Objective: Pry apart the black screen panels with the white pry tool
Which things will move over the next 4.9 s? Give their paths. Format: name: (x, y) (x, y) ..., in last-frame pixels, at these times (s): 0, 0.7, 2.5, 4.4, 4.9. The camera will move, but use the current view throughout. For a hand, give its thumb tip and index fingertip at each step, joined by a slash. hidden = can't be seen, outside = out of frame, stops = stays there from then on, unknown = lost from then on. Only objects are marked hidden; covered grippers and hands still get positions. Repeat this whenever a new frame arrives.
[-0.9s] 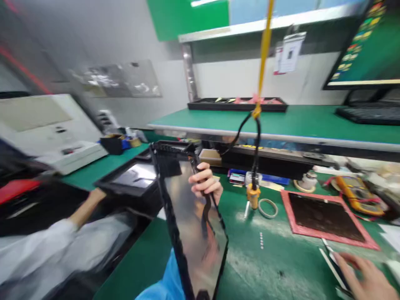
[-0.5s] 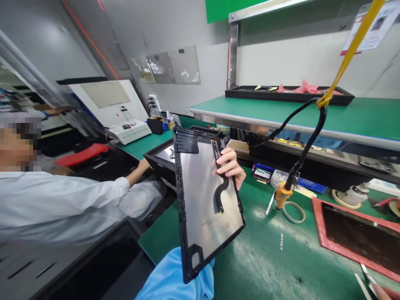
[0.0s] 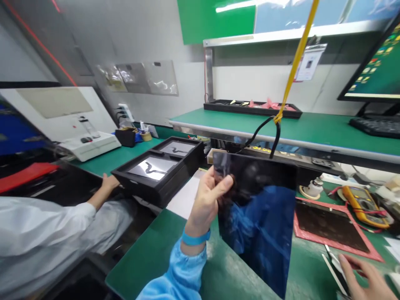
black screen panel: (258, 215) (302, 262) outside (319, 264) (314, 259)
white pry tool with blade: (336, 266) hidden hidden (368, 253) (368, 253)
left hand: (234, 170)/(231, 168) (296, 206)/(294, 209) (252, 243)/outside (298, 225)/(277, 221) (292, 220)/(275, 220)
right hand: (334, 254)/(341, 259) (327, 280)/(314, 271) outside (377, 256)/(391, 262) (373, 253)/(376, 264)

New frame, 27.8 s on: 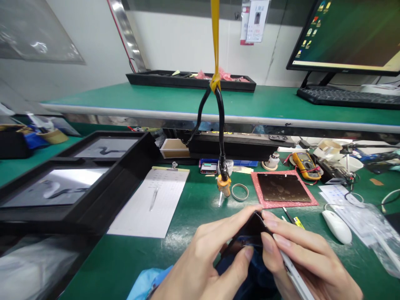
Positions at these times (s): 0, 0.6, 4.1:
white pry tool with blade: (291, 269) (291, 268) (292, 257)
left hand: (245, 247)/(251, 206) (245, 247)/(252, 206) (239, 252)/(243, 210)
right hand: (263, 233)/(264, 238) (265, 233)/(264, 236) (265, 249)/(278, 249)

